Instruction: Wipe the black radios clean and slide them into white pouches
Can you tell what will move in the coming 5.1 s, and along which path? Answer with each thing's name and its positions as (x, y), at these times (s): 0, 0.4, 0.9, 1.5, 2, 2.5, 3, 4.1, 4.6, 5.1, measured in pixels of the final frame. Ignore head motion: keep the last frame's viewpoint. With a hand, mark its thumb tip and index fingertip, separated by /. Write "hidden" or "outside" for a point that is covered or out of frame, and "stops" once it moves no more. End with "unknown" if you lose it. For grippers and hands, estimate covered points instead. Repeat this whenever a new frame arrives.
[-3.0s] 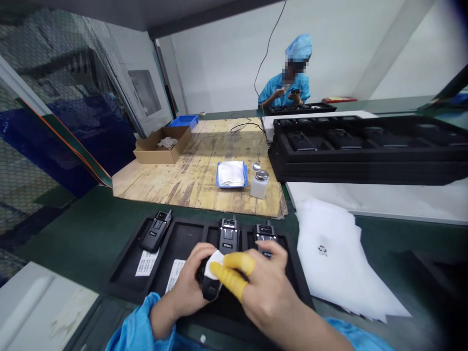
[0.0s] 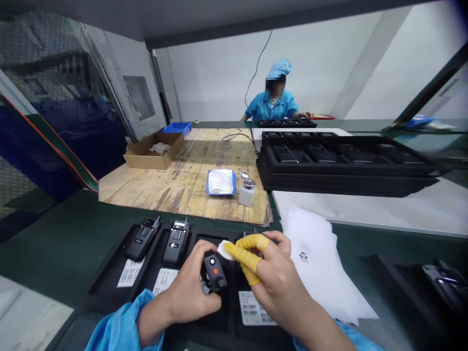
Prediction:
black radio: (214, 273) (210, 279) (208, 279) (207, 273) (205, 271) (208, 281) (210, 283) (221, 244) stops
black radio: (246, 244) (246, 244) (246, 244) (246, 244) (246, 244) (246, 244) (246, 244) (246, 244) (264, 239) (277, 267)
small white wipe: (226, 250) (224, 251) (220, 262) (264, 183) (247, 182) (212, 262) (214, 265) (290, 247) stops
left hand: (209, 293)/(220, 255) (206, 299)/(217, 263) (203, 299)/(215, 263) (212, 291)/(211, 257) (212, 290)/(215, 257) (211, 299)/(221, 264) (212, 302)/(223, 267) (230, 232)/(211, 208) (278, 272)/(259, 226) (254, 293)/(256, 257)
right hand: (248, 258)/(224, 249) (242, 260)/(223, 258) (237, 270)/(227, 279) (274, 192)/(263, 192) (256, 188)/(249, 190) (233, 272)/(214, 274) (233, 274)/(218, 282) (308, 260)/(290, 250) (308, 265)/(292, 256) (301, 258)/(289, 247)

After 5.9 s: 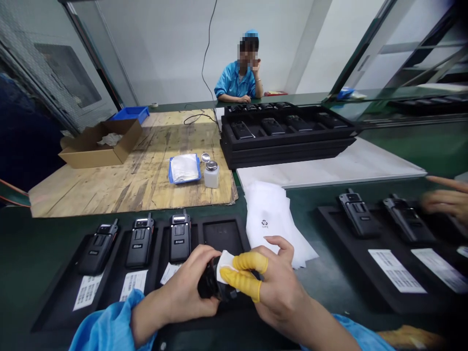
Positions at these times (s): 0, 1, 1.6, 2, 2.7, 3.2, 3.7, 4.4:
black radio: (214, 281) (219, 286) (220, 289) (220, 293) (220, 229) (221, 234) stops
small white wipe: (225, 265) (244, 244) (246, 242) (225, 266) (254, 245) (254, 246) (233, 179) (218, 202)
left hand: (209, 295)/(223, 256) (211, 303)/(225, 263) (216, 305)/(227, 266) (215, 304)/(227, 260) (228, 232)/(209, 199) (223, 238)/(211, 216) (214, 319)/(221, 267) (212, 299)/(222, 265)
right hand: (255, 269)/(223, 267) (266, 252)/(245, 248) (266, 252)/(246, 244) (251, 278)/(223, 277) (273, 251)/(257, 247) (272, 252)/(257, 248) (246, 181)/(235, 181) (228, 200)/(216, 201)

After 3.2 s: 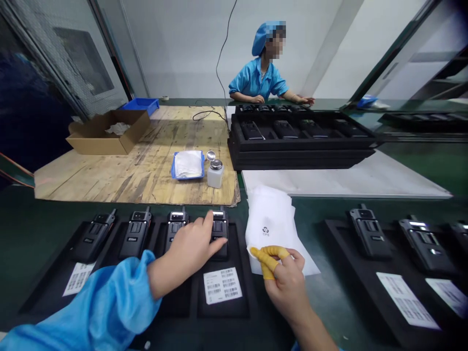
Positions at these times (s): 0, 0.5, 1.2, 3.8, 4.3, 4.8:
small white wipe: (252, 252) (237, 180) (218, 201) (219, 212) (237, 208) (233, 209)
left hand: (220, 240)/(210, 215) (202, 321)/(215, 269) (202, 300)/(216, 268) unknown
right hand: (270, 261)/(254, 254) (251, 183)/(238, 182) (229, 201)/(217, 200) (226, 214)/(230, 225) (245, 207)/(241, 217) (244, 211)/(241, 223)

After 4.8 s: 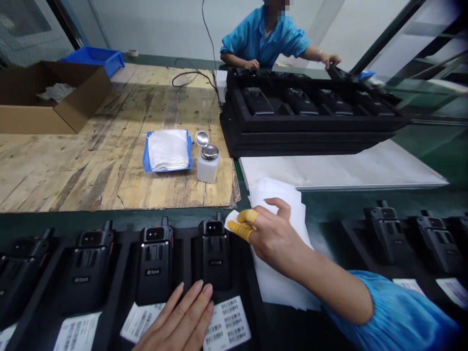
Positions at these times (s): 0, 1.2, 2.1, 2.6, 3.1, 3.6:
small white wipe: (232, 220) (240, 258) (250, 265) (244, 252) (150, 234) (166, 237)
right hand: (249, 224)/(244, 239) (256, 264)/(254, 279) (280, 281)/(265, 289) (272, 269)/(252, 266) (168, 236)/(163, 243) (180, 235)/(183, 249)

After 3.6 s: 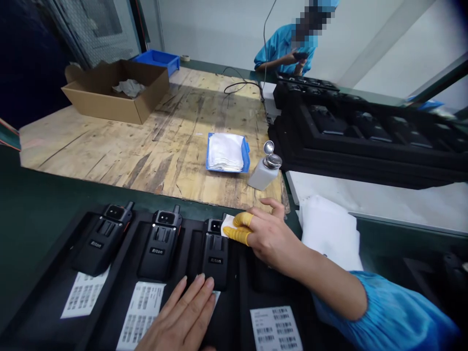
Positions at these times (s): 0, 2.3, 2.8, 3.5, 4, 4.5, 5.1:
small white wipe: (227, 225) (250, 235) (211, 218) (209, 227) (249, 227) (211, 256) (215, 257)
right hand: (245, 226)/(243, 240) (272, 248)/(267, 253) (222, 229)/(221, 239) (222, 236)/(222, 246) (272, 235)/(259, 245) (227, 269)/(225, 280) (234, 271)/(230, 283)

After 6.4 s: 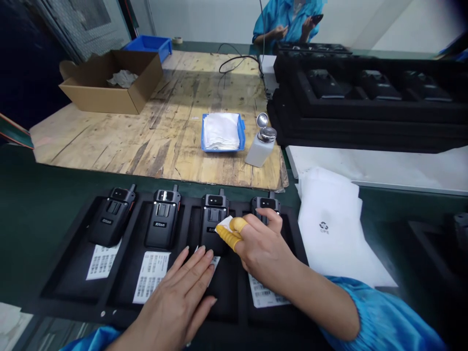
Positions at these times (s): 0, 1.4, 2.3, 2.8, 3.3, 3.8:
small white wipe: (224, 226) (244, 249) (273, 125) (210, 162) (158, 199) (173, 191)
left hand: (206, 290)/(217, 267) (206, 291)/(218, 270) (202, 290)/(215, 271) (146, 285)/(159, 265) (151, 285)/(162, 264) (153, 283)/(162, 262)
right hand: (239, 240)/(235, 249) (267, 258)/(262, 275) (291, 130)/(281, 136) (228, 164)/(219, 167) (166, 199)/(173, 207) (178, 191)/(181, 199)

